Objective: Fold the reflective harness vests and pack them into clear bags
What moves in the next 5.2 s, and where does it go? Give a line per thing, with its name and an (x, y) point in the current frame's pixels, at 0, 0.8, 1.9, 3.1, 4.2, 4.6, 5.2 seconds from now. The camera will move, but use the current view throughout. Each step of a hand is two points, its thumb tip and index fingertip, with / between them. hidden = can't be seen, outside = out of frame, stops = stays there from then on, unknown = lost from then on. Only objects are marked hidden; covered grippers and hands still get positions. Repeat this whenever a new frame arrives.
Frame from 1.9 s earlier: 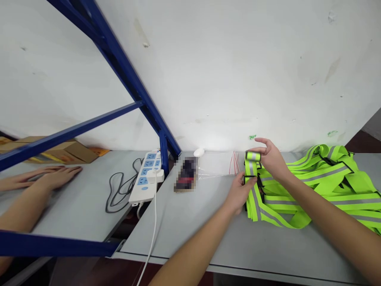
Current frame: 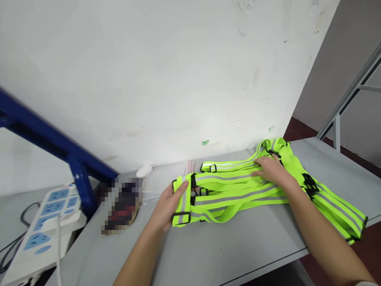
neon green reflective harness vest: (226, 195) (224, 194) (232, 194) (228, 196) (223, 196) (231, 208) (264, 211)
left hand: (192, 182)/(192, 179) (187, 182)/(187, 180) (188, 183)/(187, 184) (191, 188)/(187, 176) (191, 197)/(196, 186) (210, 227)/(215, 210) (257, 219)/(253, 210)
right hand: (252, 172)/(253, 164) (261, 165)/(260, 162) (289, 182)/(289, 173) (199, 237)/(192, 211) (200, 220)/(188, 222) (233, 214)/(228, 209) (255, 222)/(256, 196)

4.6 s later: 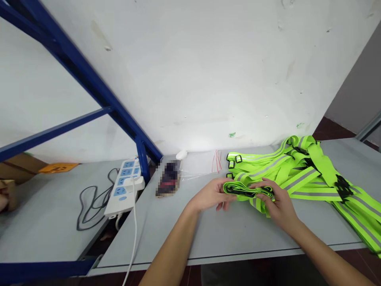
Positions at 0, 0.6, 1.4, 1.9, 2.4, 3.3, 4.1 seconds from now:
neon green reflective harness vest: (256, 189) (288, 195) (294, 183) (286, 165) (266, 178) (276, 161) (264, 171)
left hand: (238, 200)/(240, 190) (281, 200)/(277, 193) (285, 194)/(288, 179) (286, 193)/(290, 199) (237, 176)/(243, 159) (225, 181)/(227, 176) (230, 187)/(232, 165)
right hand: (258, 194)/(254, 188) (278, 203)/(280, 181) (291, 157)/(288, 154) (287, 129)/(287, 130) (293, 148)/(299, 145) (313, 126)/(330, 130) (284, 144)/(295, 142)

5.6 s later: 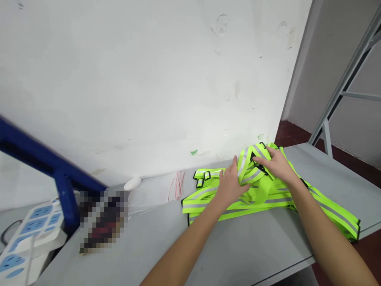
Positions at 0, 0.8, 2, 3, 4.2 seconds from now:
neon green reflective harness vest: (247, 181) (238, 198) (235, 203) (230, 194) (234, 196)
left hand: (252, 184)/(236, 156) (243, 177)/(248, 179) (235, 186)/(246, 173) (226, 173)/(233, 159) (226, 178)/(246, 167)
right hand: (254, 157)/(257, 149) (248, 166)/(240, 166) (244, 169)/(238, 170) (239, 167)/(243, 157) (250, 158)/(237, 163)

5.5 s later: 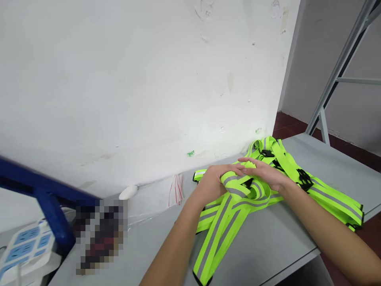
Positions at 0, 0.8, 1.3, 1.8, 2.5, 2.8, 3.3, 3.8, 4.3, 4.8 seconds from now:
neon green reflective harness vest: (235, 203) (225, 195) (227, 191) (228, 193) (227, 189) (227, 190) (235, 201) (234, 194) (230, 181) (232, 200)
left hand: (237, 184)/(245, 178) (225, 167)/(223, 160) (222, 162)/(219, 155) (224, 165)/(222, 160) (215, 159)/(212, 151) (219, 171)/(220, 162) (236, 185)/(243, 183) (225, 184)/(235, 162) (270, 196)/(269, 191) (213, 153)/(239, 149)
right hand: (242, 170)/(238, 161) (270, 146)/(236, 156) (248, 166)/(237, 155) (262, 166)/(244, 174) (254, 156)/(237, 165) (247, 162)/(241, 166) (241, 177)/(234, 174) (241, 176)/(241, 171) (249, 157)/(254, 148) (257, 208)/(244, 212)

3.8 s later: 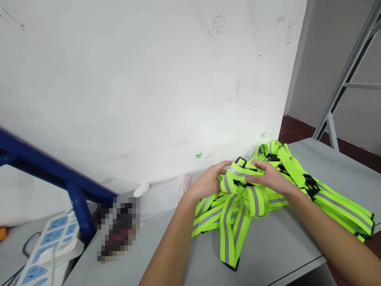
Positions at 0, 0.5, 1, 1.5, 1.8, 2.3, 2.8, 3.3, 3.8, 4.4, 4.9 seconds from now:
neon green reflective harness vest: (239, 195) (235, 182) (237, 199) (227, 201) (225, 189) (229, 205) (228, 205) (233, 218) (239, 218) (237, 217) (242, 216)
left hand: (231, 184)/(240, 164) (273, 197)/(273, 193) (221, 155)/(245, 152) unknown
right hand: (246, 178)/(247, 173) (254, 159)/(259, 151) (261, 207)/(249, 210) (253, 215)/(237, 219) (243, 209)/(228, 212) (238, 236)/(241, 236) (239, 238)/(236, 234) (246, 242)/(242, 238) (261, 240)/(250, 234) (246, 231)/(244, 229) (267, 240)/(259, 209)

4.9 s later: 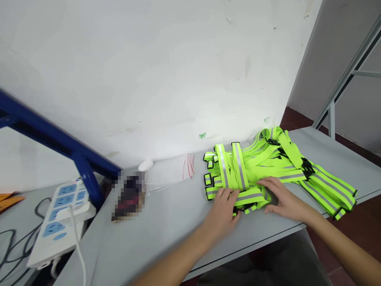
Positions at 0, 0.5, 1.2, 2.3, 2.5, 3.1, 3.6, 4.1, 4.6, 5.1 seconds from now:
neon green reflective harness vest: (241, 189) (236, 183) (245, 199) (246, 196) (244, 195) (242, 194) (243, 189) (244, 191) (242, 192) (239, 178)
left hand: (237, 210)/(242, 192) (230, 200)/(234, 186) (242, 224)/(248, 204) (255, 224)/(249, 195) (254, 222)/(246, 198) (258, 214)/(248, 198) (244, 193)/(244, 190) (247, 204)/(249, 191) (246, 207)/(247, 191) (232, 180)/(226, 190)
right hand: (262, 207)/(257, 183) (249, 215)/(242, 193) (246, 176)/(236, 177) (254, 197)/(259, 202) (252, 199)/(255, 194) (257, 211)/(256, 208) (244, 200)/(249, 190) (243, 211)/(244, 192) (249, 201)/(243, 188) (240, 183)/(238, 177)

